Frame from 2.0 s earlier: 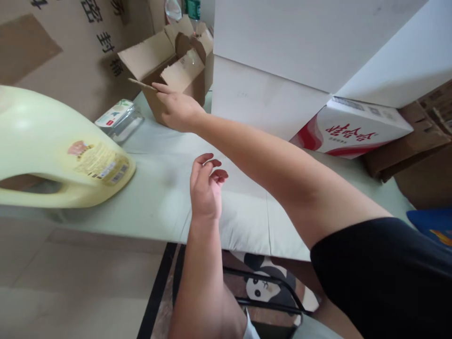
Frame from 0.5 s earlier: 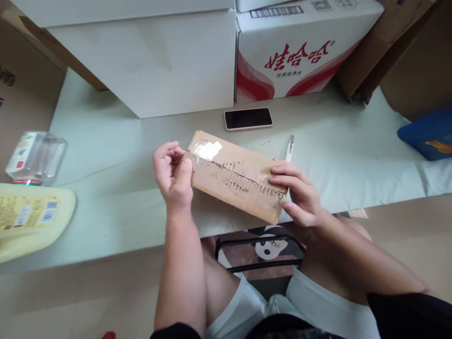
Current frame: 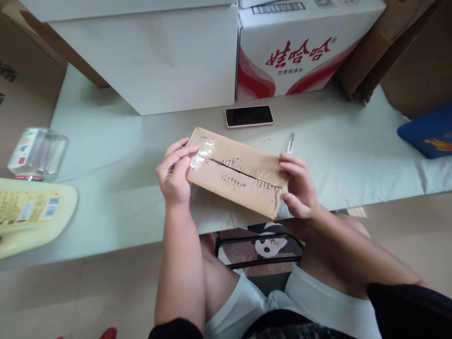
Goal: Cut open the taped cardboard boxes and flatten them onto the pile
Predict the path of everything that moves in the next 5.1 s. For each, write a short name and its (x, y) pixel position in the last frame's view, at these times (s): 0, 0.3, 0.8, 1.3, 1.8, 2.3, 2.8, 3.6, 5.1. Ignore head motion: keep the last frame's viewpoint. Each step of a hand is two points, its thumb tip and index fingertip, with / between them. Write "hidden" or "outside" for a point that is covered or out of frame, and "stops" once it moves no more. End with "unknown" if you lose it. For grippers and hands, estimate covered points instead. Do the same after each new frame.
small brown cardboard box: (237, 173) (212, 161) (233, 126) (245, 154) (228, 167) (226, 168) (236, 167) (237, 159) (214, 163)
white utility knife: (290, 144) (290, 144) (290, 144) (290, 144) (290, 144) (289, 155) (292, 152) (318, 221) (304, 153)
left hand: (185, 161)/(193, 151) (149, 161)/(156, 153) (192, 151)/(211, 158) (231, 178)/(227, 186) (205, 165)/(183, 134) (203, 161)/(187, 139) (212, 160)/(193, 148) (211, 158)/(203, 144) (184, 155)/(177, 144)
right hand: (283, 194)/(276, 166) (265, 182)/(254, 170) (268, 192)/(269, 155) (295, 186)/(281, 172) (269, 201)/(267, 190) (285, 167)/(285, 158) (298, 165)/(291, 161) (310, 234)/(312, 236) (283, 183)/(285, 167)

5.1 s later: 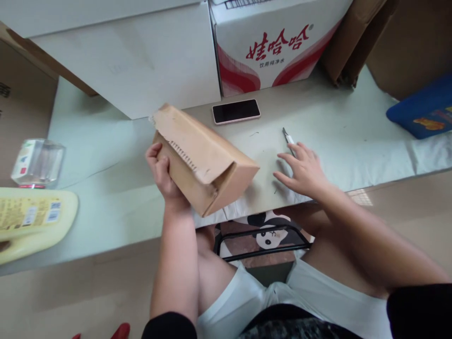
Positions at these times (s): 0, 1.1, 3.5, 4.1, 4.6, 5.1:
small brown cardboard box: (201, 160) (244, 138) (216, 161) (243, 135) outside outside
left hand: (169, 154)/(164, 144) (201, 164)/(191, 138) (154, 153)/(175, 145) (152, 151)/(170, 147) (162, 150)/(175, 155) (166, 146)/(181, 149)
right hand: (272, 175)/(275, 159) (265, 175)/(274, 175) (284, 161)/(279, 162) (292, 175)/(294, 179) outside (371, 67)/(378, 58)

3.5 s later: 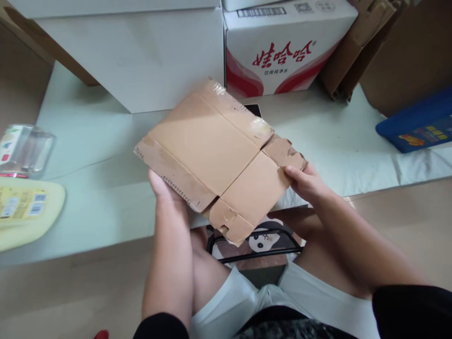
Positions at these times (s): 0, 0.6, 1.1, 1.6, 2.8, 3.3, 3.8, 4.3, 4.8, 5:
small brown cardboard box: (219, 160) (248, 137) outside (406, 28) (402, 38) (381, 33) (382, 28) (385, 31) hidden hidden
pile of flattened cardboard: (359, 49) (359, 49) (359, 49) (359, 49) (374, 14) (357, 21) (359, 20) (364, 25) (368, 21) (363, 29)
left hand: (158, 148)/(179, 142) (156, 146)/(174, 144) (165, 146)/(178, 151) (170, 143)/(184, 146) (148, 146)/(168, 149) (143, 144)/(166, 149) (153, 143)/(170, 148) stops
right hand: (285, 165)/(279, 165) (293, 178)/(293, 183) (435, 126)/outside (364, 85)/(370, 78) (338, 85)/(364, 66) (334, 89)/(347, 72) (330, 92)/(344, 70) (321, 105)/(342, 84) (338, 84)/(356, 56) (325, 94)/(345, 70)

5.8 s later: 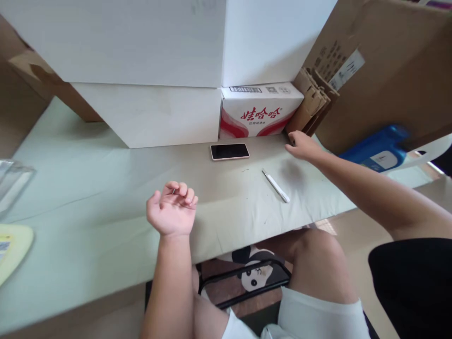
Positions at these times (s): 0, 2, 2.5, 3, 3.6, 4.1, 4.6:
small brown cardboard box: (71, 96) (140, 211) (140, 217) (205, 192) (222, 195) (223, 192) (200, 167)
left hand: (157, 189)/(174, 189) outside/(64, 219) unknown
right hand: (286, 146)/(287, 137) (215, 223)/(207, 218) (212, 240)/(191, 236) (251, 205)/(254, 181) (275, 196)/(258, 186) (273, 191)/(259, 182) (248, 207)/(233, 192)

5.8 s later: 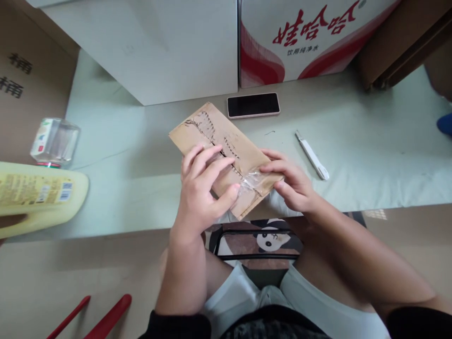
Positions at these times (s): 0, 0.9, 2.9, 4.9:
small brown cardboard box: (226, 158) (228, 162) (227, 159) (223, 144)
white utility knife: (312, 155) hidden (363, 222) (301, 149)
left hand: (235, 185)/(235, 164) (235, 184)/(229, 167) (236, 190)/(248, 184) (184, 160)/(196, 164)

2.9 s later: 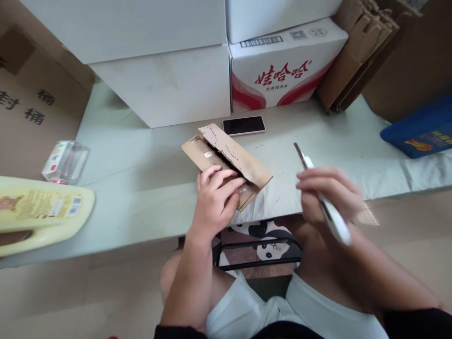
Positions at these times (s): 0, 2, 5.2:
small brown cardboard box: (227, 166) (223, 155) (233, 182)
white utility knife: (323, 196) (282, 159) (282, 159)
left hand: (236, 189)/(245, 185) (190, 171)/(199, 175) unknown
right hand: (296, 188)/(293, 192) (248, 184)/(258, 150) (273, 178)/(267, 175)

